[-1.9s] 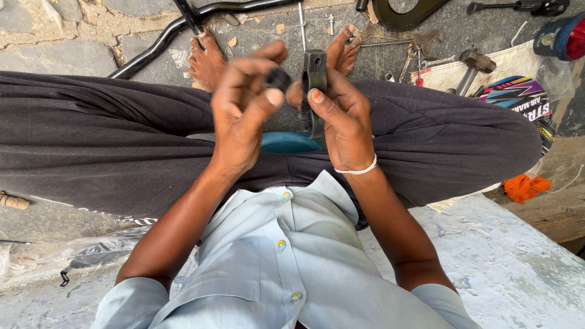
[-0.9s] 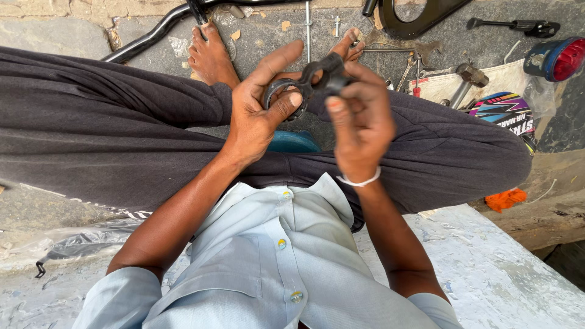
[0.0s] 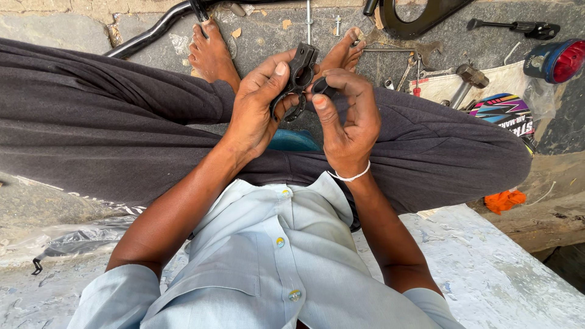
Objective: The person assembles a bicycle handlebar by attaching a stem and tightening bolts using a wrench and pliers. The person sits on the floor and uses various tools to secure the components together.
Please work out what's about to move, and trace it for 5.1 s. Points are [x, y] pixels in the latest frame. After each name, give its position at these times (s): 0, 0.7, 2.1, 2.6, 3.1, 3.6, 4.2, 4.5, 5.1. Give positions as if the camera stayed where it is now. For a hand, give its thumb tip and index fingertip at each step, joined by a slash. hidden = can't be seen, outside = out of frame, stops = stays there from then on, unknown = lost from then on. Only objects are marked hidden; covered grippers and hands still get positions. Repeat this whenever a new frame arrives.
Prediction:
black plastic clamp bracket: [296, 80] [300, 74] [140, 24] [103, 33] [147, 114] [208, 94] [224, 36] [243, 36] [242, 49]
small black ring insert: [322, 88] [309, 77] hidden hidden hidden hidden hidden hidden hidden
black handlebar with stem: [186, 9] [186, 9] [216, 7] outside outside [229, 5] [270, 15] [267, 29] [282, 21]
left hand: [281, 65]/[303, 54] [285, 69]/[301, 51] [138, 14]/outside [48, 33]/[105, 33] [105, 119]/[144, 114] [163, 93]/[203, 91] [195, 28]/[218, 30] [220, 20]/[237, 27] [234, 32]/[246, 29]
right hand: [319, 96]/[329, 79] [309, 93]/[317, 88] outside unknown

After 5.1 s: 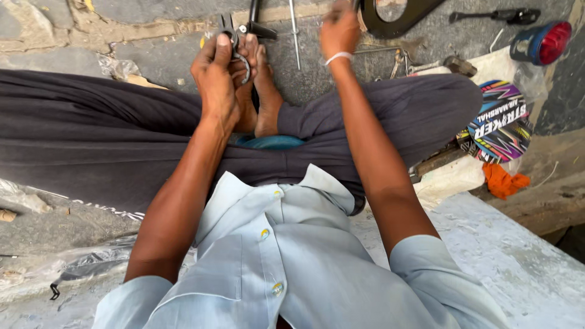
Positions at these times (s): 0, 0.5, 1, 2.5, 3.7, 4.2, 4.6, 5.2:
black plastic clamp bracket: [233, 48] [234, 31] [168, 30] [234, 31] [206, 7] [231, 9] [219, 28] [232, 26]
black handlebar with stem: [253, 26] [253, 26] [253, 26] [253, 26] [253, 26] [253, 26] [253, 26] [182, 19]
pink-handled pliers: hidden hidden hidden hidden [298, 54] [266, 50] [286, 54] [242, 41]
left hand: [224, 32]/[236, 30] [217, 18]/[225, 25] [159, 29]/[166, 25] [212, 25]/[228, 28] outside [233, 7]/[235, 5] [211, 31]/[218, 19] [230, 37]/[218, 9]
right hand: [332, 14]/[332, 10] [371, 12]/[369, 6] [430, 113]/[428, 114] [467, 101]/[463, 113] [309, 98]/[292, 78] [278, 94]/[270, 83] [268, 87]/[275, 77] [239, 76]/[247, 32]

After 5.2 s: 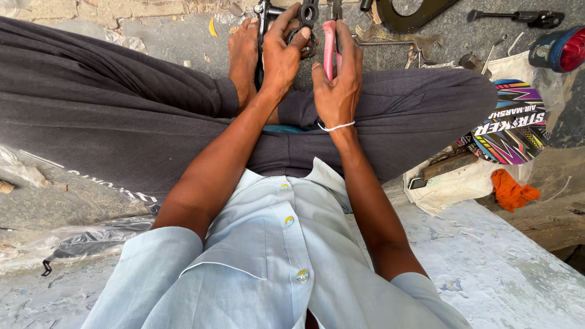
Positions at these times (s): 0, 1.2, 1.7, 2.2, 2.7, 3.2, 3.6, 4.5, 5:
black plastic clamp bracket: [308, 20] [303, 22] [300, 23] [301, 23] [301, 28] [297, 31] hidden hidden hidden
black handlebar with stem: [266, 9] [266, 13] [265, 16] [266, 14] [261, 27] [257, 42] [255, 43] [254, 36] [252, 35]
pink-handled pliers: [333, 32] [325, 37] [326, 30] [324, 41] [318, 36] [311, 38] [322, 34] [315, 35] [314, 35]
left hand: [306, 30]/[297, 3] [304, 29]/[294, 4] [303, 28]/[295, 8] [302, 29]/[296, 9] [293, 12]/[299, 14] [286, 12]/[290, 20] [283, 13]/[281, 23] [282, 14]/[280, 19] [282, 11]/[280, 17]
right hand: [320, 67]/[342, 23] [315, 52]/[319, 54] [315, 50]/[321, 52] [317, 50]/[319, 53] [313, 49]/[316, 53] [312, 49]/[314, 47] [314, 44]/[318, 44] [309, 53]/[312, 52] [309, 51]/[313, 49]

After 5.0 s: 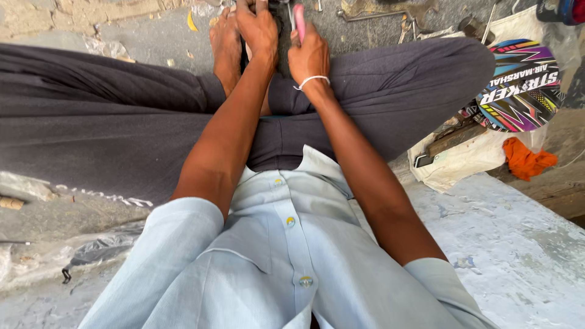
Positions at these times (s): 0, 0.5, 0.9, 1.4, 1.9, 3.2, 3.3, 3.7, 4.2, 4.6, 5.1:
black handlebar with stem: [242, 23] [244, 23] [246, 0] outside outside outside outside outside outside outside outside
pink-handled pliers: [298, 16] [298, 19] [311, 37] [365, 9] stops
left hand: outside/[261, 0] outside [289, 6]/outside unknown
right hand: [295, 34]/[299, 31] [297, 34]/[299, 38] [319, 23]/[333, 21] unknown

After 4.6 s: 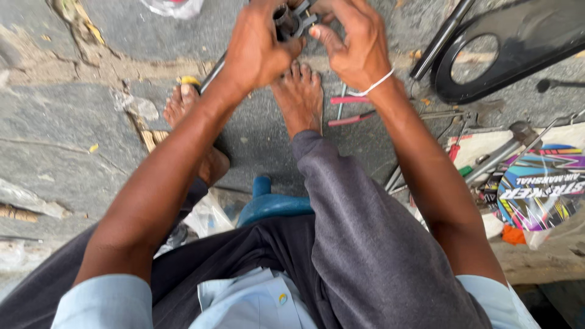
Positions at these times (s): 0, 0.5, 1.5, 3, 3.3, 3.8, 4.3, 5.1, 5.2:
black plastic clamp bracket: [298, 20] [294, 12] [306, 68] [323, 69] [323, 69] [317, 70] [317, 44] [315, 62] [318, 66]
black handlebar with stem: [272, 14] [274, 12] [280, 38] [293, 34] [293, 30] [291, 32] [307, 9] [297, 35] [301, 36]
small brass screw: [309, 17] hidden hidden hidden hidden hidden hidden [326, 59] [330, 63]
red-handled screwdriver: [455, 146] [455, 146] [455, 146] [455, 146] [455, 146] [455, 146] [455, 146] [364, 131] [361, 128]
left hand: [303, 42]/[300, 4] [293, 34]/[285, 12] [303, 87]/[305, 63] [305, 92]/[318, 46] [323, 81]/[321, 41] [323, 77]/[324, 44] [327, 55]/[328, 29] [331, 74]/[322, 49] [331, 77]/[323, 50]
right hand: [315, 30]/[320, 8] [307, 19]/[313, 4] [345, 46]/[346, 36] [355, 75]/[329, 51] [354, 79]/[327, 51] [343, 104]/[328, 50] [395, 167]/[404, 158] [368, 153]/[375, 134] [359, 140]/[365, 120]

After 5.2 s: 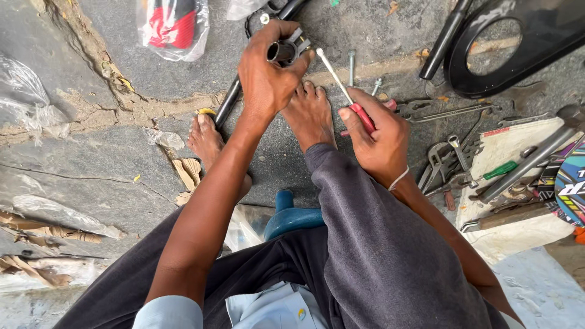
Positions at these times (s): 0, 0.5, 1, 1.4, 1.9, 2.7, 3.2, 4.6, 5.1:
black plastic clamp bracket: [292, 48] [288, 46] [290, 46] [290, 43] [287, 39] [293, 40] [290, 42] [296, 29] [291, 32]
black handlebar with stem: [268, 23] [260, 28] [261, 27] [260, 25] [260, 24] [261, 32] [258, 34] [241, 72] [237, 74]
red-handled screwdriver: [351, 101] [338, 96] [337, 89] [339, 87] [346, 89] [346, 90] [343, 88] [347, 74] [344, 77]
left hand: [309, 55]/[292, 30] [302, 51]/[289, 28] [304, 51]/[290, 28] [303, 49]/[290, 27] [307, 51]/[292, 21] [303, 46]/[289, 26] [301, 49]/[290, 31] [304, 42]/[288, 27] [303, 41]/[286, 26]
right hand: [346, 112]/[351, 91] [334, 104]/[338, 82] [337, 100]/[343, 79] [339, 99]/[344, 79] [354, 93]/[346, 99] [349, 91]/[342, 87] [347, 92]/[348, 80] [345, 85]/[346, 71] [344, 87]/[337, 84]

